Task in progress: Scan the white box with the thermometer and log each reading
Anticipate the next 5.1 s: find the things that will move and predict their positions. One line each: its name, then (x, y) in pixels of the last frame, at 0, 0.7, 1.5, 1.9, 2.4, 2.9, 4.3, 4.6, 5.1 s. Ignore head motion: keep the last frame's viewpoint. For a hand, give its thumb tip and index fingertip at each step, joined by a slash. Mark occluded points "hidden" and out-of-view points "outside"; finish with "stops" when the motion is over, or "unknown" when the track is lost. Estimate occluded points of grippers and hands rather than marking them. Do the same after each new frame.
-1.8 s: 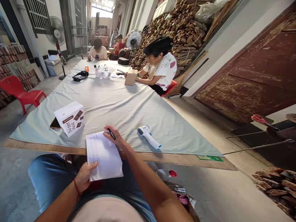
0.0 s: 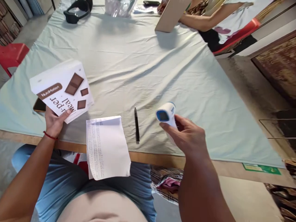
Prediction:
white Super Meal box: (62, 91) (81, 83) (81, 79) (80, 82) (73, 77) (76, 75) stops
white and blue infrared thermometer: (168, 118) (101, 104) (98, 102) (99, 106) (155, 117) (163, 127) stops
black pen: (137, 125) (137, 125) (137, 125) (137, 125) (137, 125) (136, 121) (118, 135) stops
left hand: (72, 109)/(61, 101) (76, 104)/(74, 97) (77, 105)/(74, 95) (79, 105)/(74, 96) (74, 102)/(63, 92) (78, 108)/(64, 99) (97, 131)/(99, 124) stops
right hand: (159, 122)/(164, 117) (98, 120)/(99, 123) (93, 116)/(95, 119) (95, 120)/(98, 124) (149, 126)/(153, 122) (133, 120)/(135, 114) (104, 129)/(101, 131) stops

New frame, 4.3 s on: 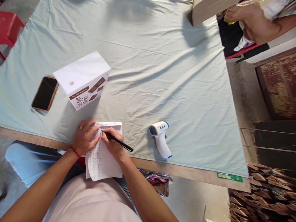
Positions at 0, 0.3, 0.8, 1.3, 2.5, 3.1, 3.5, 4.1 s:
white Super Meal box: (84, 80) (84, 80) (84, 80) (84, 80) (84, 80) (84, 80) (83, 86) (81, 95)
white and blue infrared thermometer: (160, 136) (160, 136) (160, 136) (160, 136) (160, 136) (160, 136) (155, 130) (98, 120)
black pen: (118, 142) (118, 142) (118, 142) (119, 142) (120, 143) (124, 131) (122, 128) (122, 128)
right hand: (104, 133)/(102, 135) (104, 134)/(102, 136) (105, 133)/(103, 135) (107, 133)/(104, 135) (108, 133)/(105, 135) (134, 126)/(127, 115) (151, 136)/(157, 133) (96, 129)/(98, 133)

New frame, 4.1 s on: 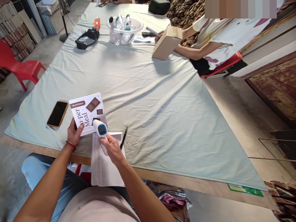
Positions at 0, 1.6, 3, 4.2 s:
white Super Meal box: (88, 113) hidden (83, 105) (83, 105)
white and blue infrared thermometer: (100, 131) (149, 135) (153, 141) (153, 141)
black pen: (123, 139) (123, 139) (120, 149) (121, 149)
right hand: (99, 139)/(101, 143) (142, 140)/(144, 134) (109, 143)/(108, 144) (111, 143)/(110, 145)

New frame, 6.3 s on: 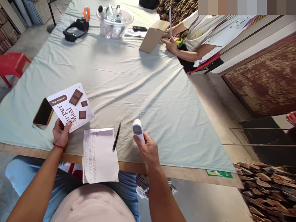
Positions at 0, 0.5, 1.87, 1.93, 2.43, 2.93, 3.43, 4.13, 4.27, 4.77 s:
white Super Meal box: (71, 107) (75, 111) (62, 103) (64, 103) (66, 102) stops
white and blue infrared thermometer: (138, 131) (88, 129) (127, 134) (134, 133) (144, 135) stops
black pen: (117, 137) (117, 137) (117, 137) (117, 137) (117, 137) (133, 132) (113, 145) stops
left hand: (71, 121)/(66, 118) (72, 126)/(68, 119) (72, 123)/(50, 115) (73, 124)/(51, 116) (91, 144)/(92, 139) (92, 146)/(95, 139) stops
right hand: (133, 135)/(134, 136) (87, 137)/(88, 139) (123, 140)/(123, 136) (130, 137)/(132, 134) (131, 135)/(130, 129) (124, 136)/(123, 136) (101, 140)/(100, 141) stops

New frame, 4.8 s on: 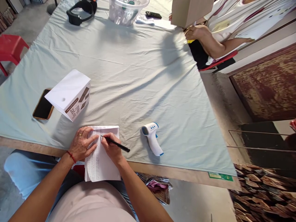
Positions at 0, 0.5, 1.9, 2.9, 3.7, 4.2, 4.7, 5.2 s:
white Super Meal box: (70, 94) (70, 94) (68, 95) (74, 107) (75, 106) (65, 98) (65, 95) (67, 98)
white and blue infrared thermometer: (152, 136) (152, 136) (149, 131) (91, 125) (91, 125) (121, 133) (149, 131) (150, 138)
black pen: (116, 144) (116, 144) (122, 133) (122, 133) (122, 133) (122, 133) (122, 133) (127, 130)
left hand: (96, 143)/(99, 137) (96, 143)/(98, 137) (76, 116)/(59, 106) (72, 122)/(69, 114) (73, 122)/(69, 113) (75, 121)/(52, 109) (75, 125)/(56, 112) (95, 149)/(95, 135)
right hand: (104, 138)/(103, 139) (105, 138)/(104, 139) (144, 135)/(153, 130) (89, 132)/(91, 135) (88, 132)/(89, 134) (116, 139)/(114, 137) (145, 133)/(153, 129) (125, 129)/(126, 122)

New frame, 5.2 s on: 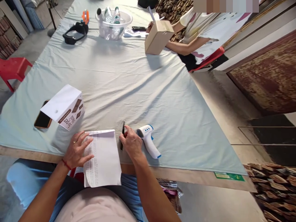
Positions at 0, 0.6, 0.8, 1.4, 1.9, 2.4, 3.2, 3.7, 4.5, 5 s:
black pen: (123, 134) (113, 150) (115, 146) (113, 146) (115, 146) (113, 146) (112, 147) (112, 146) (115, 146) (113, 149)
left hand: (93, 154)/(93, 140) (96, 158)/(93, 139) (97, 158)/(93, 139) (96, 157)/(95, 141) (79, 145)/(87, 135) (77, 145)/(83, 135) (77, 145)/(82, 134) (76, 145)/(82, 134) (76, 144)/(82, 133) (79, 144)/(82, 132)
right hand: (122, 133)/(123, 126) (109, 145)/(112, 141) (112, 141)/(106, 138) (104, 142)/(103, 140) (105, 141)/(103, 141) (103, 143)/(102, 146) (102, 143)/(101, 146) (103, 143)/(102, 146) (104, 142)/(104, 145) (107, 140)/(103, 139)

